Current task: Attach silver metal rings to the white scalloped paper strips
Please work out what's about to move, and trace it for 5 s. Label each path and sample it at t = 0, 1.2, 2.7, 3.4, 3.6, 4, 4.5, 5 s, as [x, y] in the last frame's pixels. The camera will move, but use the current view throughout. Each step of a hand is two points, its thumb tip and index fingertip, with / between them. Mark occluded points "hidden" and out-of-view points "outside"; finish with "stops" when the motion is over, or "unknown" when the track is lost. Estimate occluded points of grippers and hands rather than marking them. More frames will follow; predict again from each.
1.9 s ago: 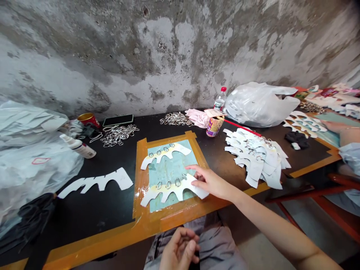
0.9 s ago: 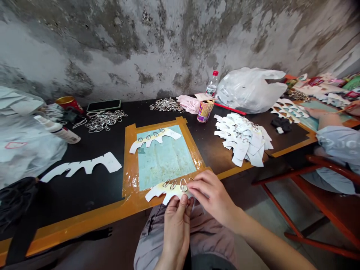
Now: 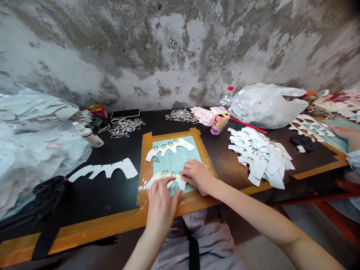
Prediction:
white scalloped strip with metal rings: [171, 180] [179, 180] [182, 180] [180, 179] [180, 179] [178, 179] [181, 178] [184, 179]
left hand: [183, 192]/[177, 182] [181, 179]/[186, 163] [177, 178]/[179, 179] [175, 188]/[182, 183] [173, 190]/[182, 183] [168, 193]/[181, 183] [179, 182]/[181, 179] [184, 177]/[183, 181]
right hand: [180, 176]/[183, 178] [183, 179]/[186, 181] [187, 193]/[182, 186] [185, 190]/[182, 189] [186, 176]/[185, 178] [183, 176]/[186, 177] [194, 168]/[192, 170] [195, 177]/[190, 172]

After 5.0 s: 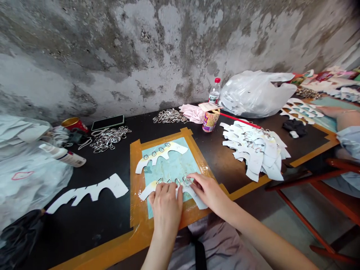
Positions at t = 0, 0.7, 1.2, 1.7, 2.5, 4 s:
left hand: [179, 187]/[179, 190] [176, 189]/[179, 192] [169, 197]/[176, 195] [179, 192]/[177, 196] [186, 200]/[183, 192] [176, 195]/[180, 191]
right hand: [191, 184]/[185, 179] [178, 185]/[182, 185] [178, 191]/[185, 191] [179, 183]/[173, 183] [179, 191]/[183, 194] [186, 194]/[187, 194]

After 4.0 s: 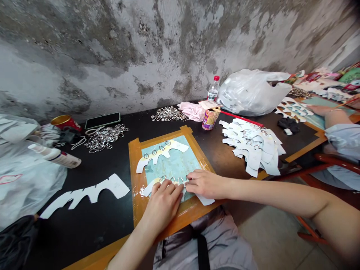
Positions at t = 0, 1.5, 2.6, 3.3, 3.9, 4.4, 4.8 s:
white scalloped strip with metal rings: [181, 187] [180, 191] [180, 194] [184, 191] [181, 193] stops
left hand: [180, 193]/[184, 189] [178, 183]/[179, 184] [181, 197]/[180, 195] [180, 191]/[185, 189] [177, 189]/[176, 184] [178, 192]/[177, 188] [178, 193]/[175, 187]
right hand: [190, 191]/[190, 192] [185, 187]/[184, 191] [184, 190]/[186, 192] [185, 188]/[186, 191] [184, 187]/[185, 189] [183, 189]/[183, 190] [187, 188]/[184, 191]

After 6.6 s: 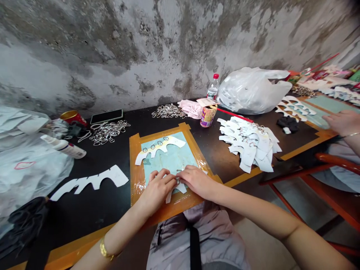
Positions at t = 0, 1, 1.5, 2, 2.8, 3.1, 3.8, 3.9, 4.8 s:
left hand: [176, 183]/[176, 186] [172, 187]/[171, 193] [176, 194]/[177, 187] [177, 196]/[181, 184] [179, 195]/[179, 183] [179, 196]/[181, 182] stops
right hand: [179, 180]/[178, 181] [179, 187]/[185, 188] [183, 188]/[185, 187] [185, 175]/[181, 175] [180, 176]/[182, 178] [179, 176]/[182, 178] [177, 175]/[182, 176] [178, 176]/[181, 172] [179, 177]/[180, 175]

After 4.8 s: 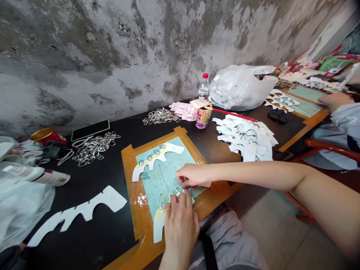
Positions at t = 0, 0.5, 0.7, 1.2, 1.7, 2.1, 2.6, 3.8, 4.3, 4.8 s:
white scalloped strip with metal rings: [179, 197] [180, 196] [180, 196] [181, 195] [182, 197] [182, 195] [179, 198] [195, 230] [194, 220] [194, 216]
left hand: [187, 208]/[188, 190] [188, 207]/[190, 190] [187, 210]/[188, 203] [183, 212]/[186, 197] [176, 209]/[188, 197] [178, 212]/[186, 200] [173, 202]/[179, 198] [200, 223]/[191, 213] [192, 214]/[193, 211] [186, 208]/[192, 206]
right hand: [184, 188]/[186, 185] [185, 186]/[185, 187] [188, 185]/[186, 188] [185, 184]/[183, 186] [185, 185]/[182, 186] [189, 184]/[181, 186] [189, 207]/[182, 200] [211, 222]/[206, 207] [192, 207]/[192, 209] [195, 204]/[194, 206]

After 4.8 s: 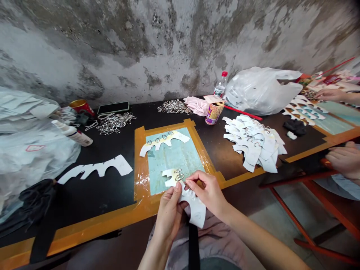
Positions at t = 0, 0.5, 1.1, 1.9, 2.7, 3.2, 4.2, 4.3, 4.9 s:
white scalloped strip with metal rings: [184, 191] [183, 186] [187, 187] [186, 186] [183, 186] [181, 185] [176, 190] [175, 191] [178, 188]
left hand: [179, 182]/[185, 184] [183, 187]/[182, 190] [184, 186]/[180, 189] [183, 182]/[183, 186] [167, 181]/[179, 180] [181, 189]/[182, 194] [176, 181]/[184, 192] [175, 181]/[183, 185] [172, 180]/[177, 192]
right hand: [187, 181]/[186, 184] [182, 184]/[184, 183] [185, 175]/[188, 184] [184, 172]/[191, 181] [182, 171]/[190, 181] [179, 170]/[188, 180] [177, 178]/[188, 188] [175, 177]/[186, 188] [175, 176]/[179, 187]

